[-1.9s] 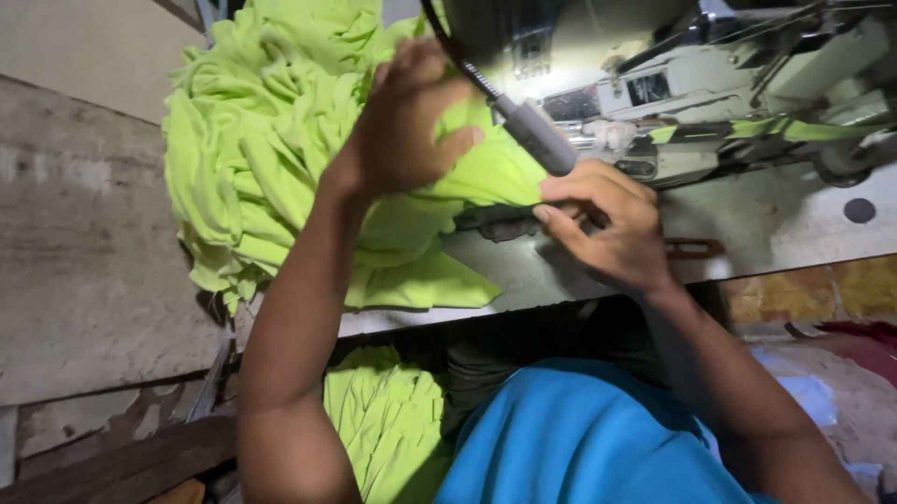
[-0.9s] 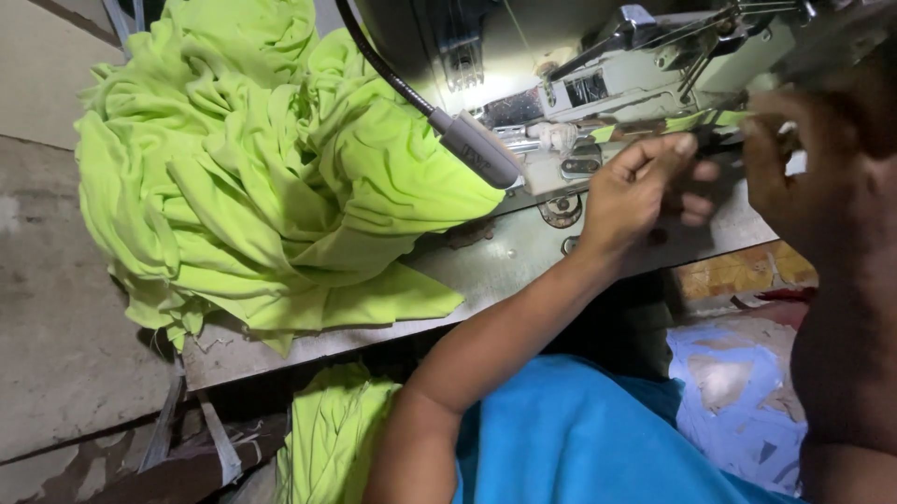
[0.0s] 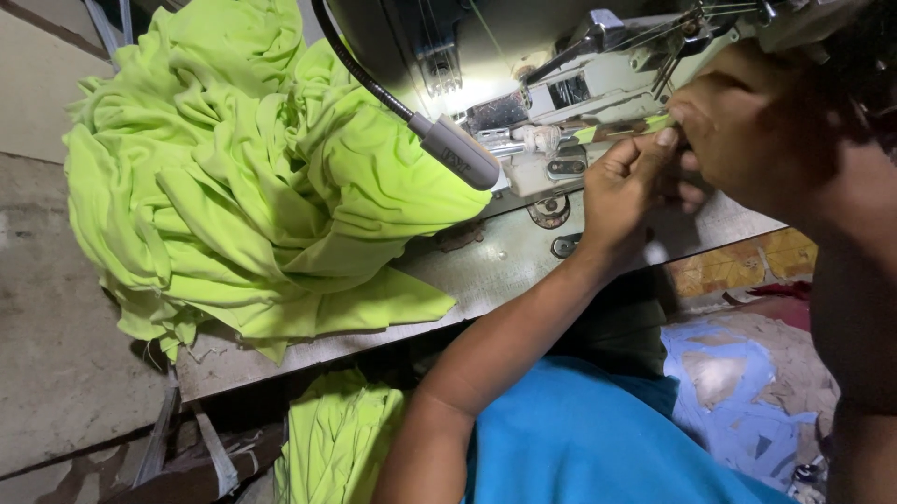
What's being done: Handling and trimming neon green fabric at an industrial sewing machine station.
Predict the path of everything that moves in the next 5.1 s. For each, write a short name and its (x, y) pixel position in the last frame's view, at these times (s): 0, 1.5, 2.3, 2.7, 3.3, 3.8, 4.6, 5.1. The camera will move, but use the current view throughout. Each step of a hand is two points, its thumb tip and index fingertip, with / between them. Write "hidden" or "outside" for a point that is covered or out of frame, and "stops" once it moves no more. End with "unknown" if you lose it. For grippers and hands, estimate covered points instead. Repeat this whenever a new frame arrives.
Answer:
neon green binding strip: (656, 123) (693, 116) (768, 137) (759, 119) (781, 113) (787, 117) (738, 119) (718, 121)
left hand: (671, 138)/(685, 151) (660, 135)/(682, 142) (707, 135)/(712, 131) (671, 127)/(690, 123) (714, 128)/(719, 126) (751, 131)/(773, 95) (576, 303)/(607, 302) (389, 306)/(403, 302)
right hand: (679, 93)/(699, 113) (740, 120)/(766, 136) (822, 171)/(814, 144) (846, 107)/(805, 97) (849, 104)/(798, 88) (803, 133)/(828, 105) (789, 122)/(828, 114) (799, 104)/(814, 100)

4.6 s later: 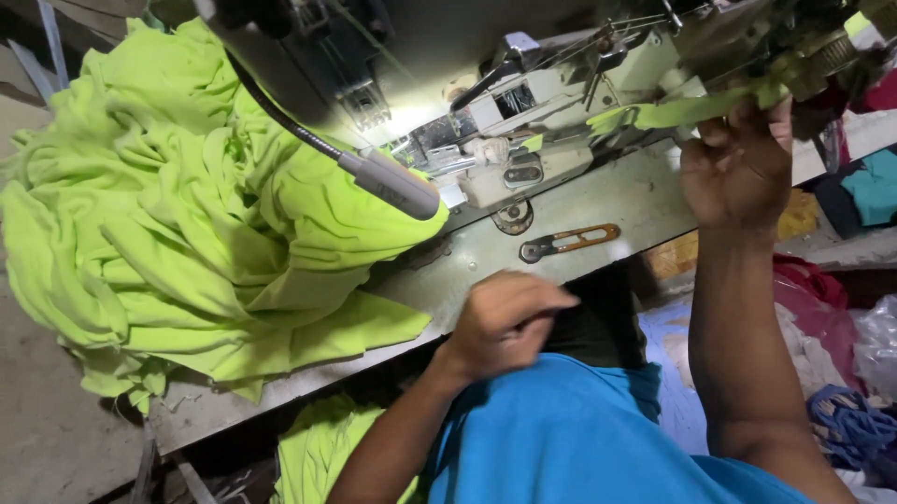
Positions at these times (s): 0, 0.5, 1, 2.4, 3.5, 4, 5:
neon green garment bundle: (334, 203) (334, 203) (334, 203) (312, 232) (347, 197) (328, 207) (333, 204)
neon green binding strip: (680, 111) (662, 113) (632, 122) stops
left hand: (544, 309)/(573, 306) (357, 335)/(370, 330) outside unknown
right hand: (728, 109)/(762, 99) (734, 91)/(748, 86) (538, 211)/(538, 218) (404, 282)/(407, 288) (430, 256)/(430, 252) (412, 226)/(389, 218) (426, 236)/(420, 232)

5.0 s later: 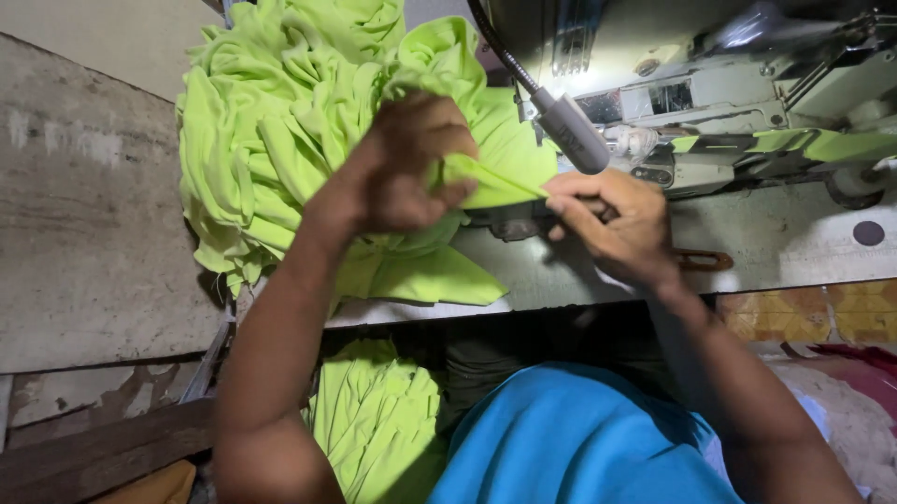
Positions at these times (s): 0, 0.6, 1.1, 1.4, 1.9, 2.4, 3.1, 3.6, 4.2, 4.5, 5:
neon green garment bundle: (479, 147) (471, 120) (463, 121) (477, 127) (482, 138) (481, 139) (483, 139) (461, 124) (456, 115) (448, 106) (442, 72)
left hand: (472, 189)/(469, 164) (495, 184)/(502, 158) (495, 186)/(523, 168) (475, 196)/(489, 175) (530, 228)/(545, 219) (531, 223)/(550, 219) (520, 218)/(552, 216) (507, 190)/(534, 186) (492, 199)/(534, 179) (495, 179)/(521, 168) (483, 146)/(507, 114)
right hand: (555, 200)/(551, 195) (538, 197)/(539, 177) (550, 179)/(554, 180) (558, 197)/(563, 187) (565, 201)/(560, 196) (561, 201)/(557, 200) (565, 212)/(564, 218) (565, 187)/(564, 190) (592, 196)/(559, 177) (582, 205)/(554, 166) (627, 254)/(619, 230)

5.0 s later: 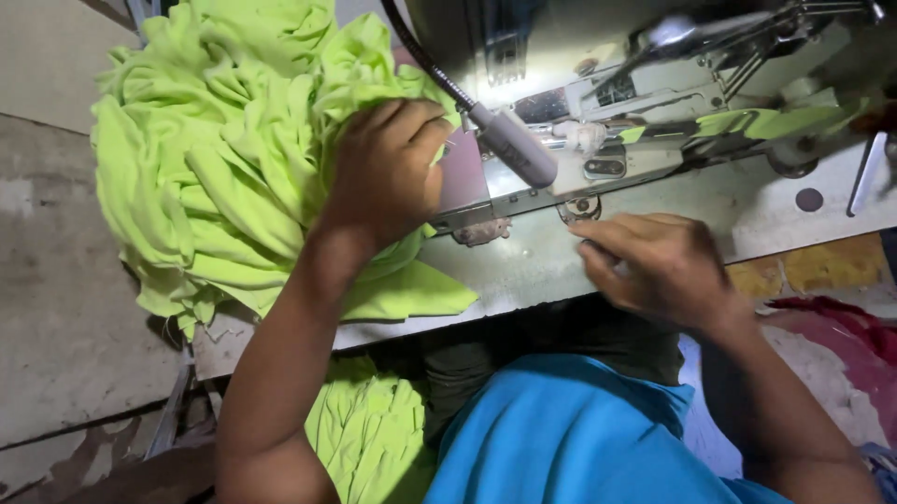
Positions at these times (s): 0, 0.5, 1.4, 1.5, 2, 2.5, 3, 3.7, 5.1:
neon green garment bundle: (371, 87) (351, 97) (358, 149) (359, 151) (350, 247) (348, 263) (342, 273) (362, 231) (356, 325)
orange-handled thread snips: hidden (616, 256) (461, 173) (458, 176) (429, 280) (317, 300) (348, 335) (419, 257) (345, 250)
left hand: (425, 160)/(447, 123) (428, 135)/(433, 105) (430, 215)/(436, 209) (434, 225)/(444, 221) (313, 372)/(332, 353) (313, 339)/(299, 302) (338, 357)/(350, 354) (331, 237)/(325, 217) (342, 315)/(344, 311)
right hand: (585, 253)/(574, 231) (628, 267)/(621, 253) (468, 188)/(474, 164) (469, 181)/(469, 162) (446, 293)/(434, 264) (341, 299)/(336, 282) (364, 327)/(352, 315) (446, 244)/(422, 227) (367, 247)/(358, 234)

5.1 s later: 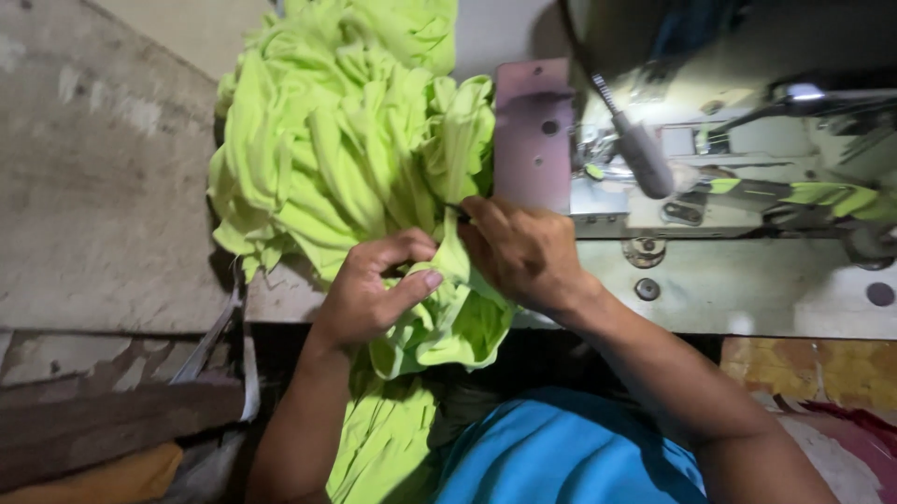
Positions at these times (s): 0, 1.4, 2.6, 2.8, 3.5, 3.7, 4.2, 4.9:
neon green garment bundle: (446, 287) (389, 322) (433, 288) (438, 296) (435, 315) (445, 315) (459, 310) (477, 275)
orange-handled thread snips: (464, 214) (541, 243) (500, 272) (547, 301) (469, 254) (470, 253) (496, 251) (575, 258)
left hand: (437, 274)/(437, 272) (355, 464)/(361, 460) (405, 374)/(427, 358) (400, 336)/(417, 328) (446, 317)/(441, 329) (444, 317)/(440, 328) (461, 271)/(468, 263) (504, 318)/(500, 324)
right hand: (467, 223)/(465, 209) (523, 249)/(529, 230) (500, 280)/(486, 243) (524, 321)/(526, 314) (467, 265)/(470, 244) (468, 260)/(473, 242) (476, 263)/(482, 239) (522, 288)/(509, 279)

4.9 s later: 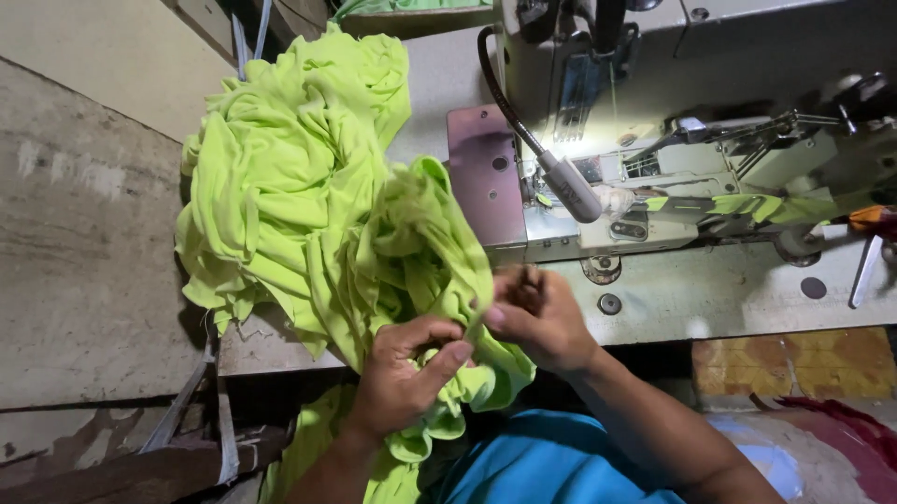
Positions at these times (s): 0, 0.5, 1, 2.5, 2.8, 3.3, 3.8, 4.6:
neon green garment bundle: (442, 308) (449, 314) (440, 330) (422, 347) (428, 338) (395, 332) (435, 417) (509, 405)
orange-handled thread snips: (524, 284) (501, 288) (481, 292) (477, 307) (513, 308) (558, 310) (628, 306) (628, 306)
left hand: (470, 347)/(467, 353) (466, 327)/(468, 303) (467, 327)/(460, 271) (444, 284)/(431, 252) (474, 334)/(474, 284) (348, 315)/(349, 305) outside (524, 387)/(504, 407)
right hand: (484, 317)/(472, 310) (507, 297)/(480, 279) (479, 297)/(480, 282) (484, 317)/(484, 295) (484, 317)/(482, 311) (551, 303)/(559, 313) (534, 404)/(521, 356) (561, 423)/(538, 379)

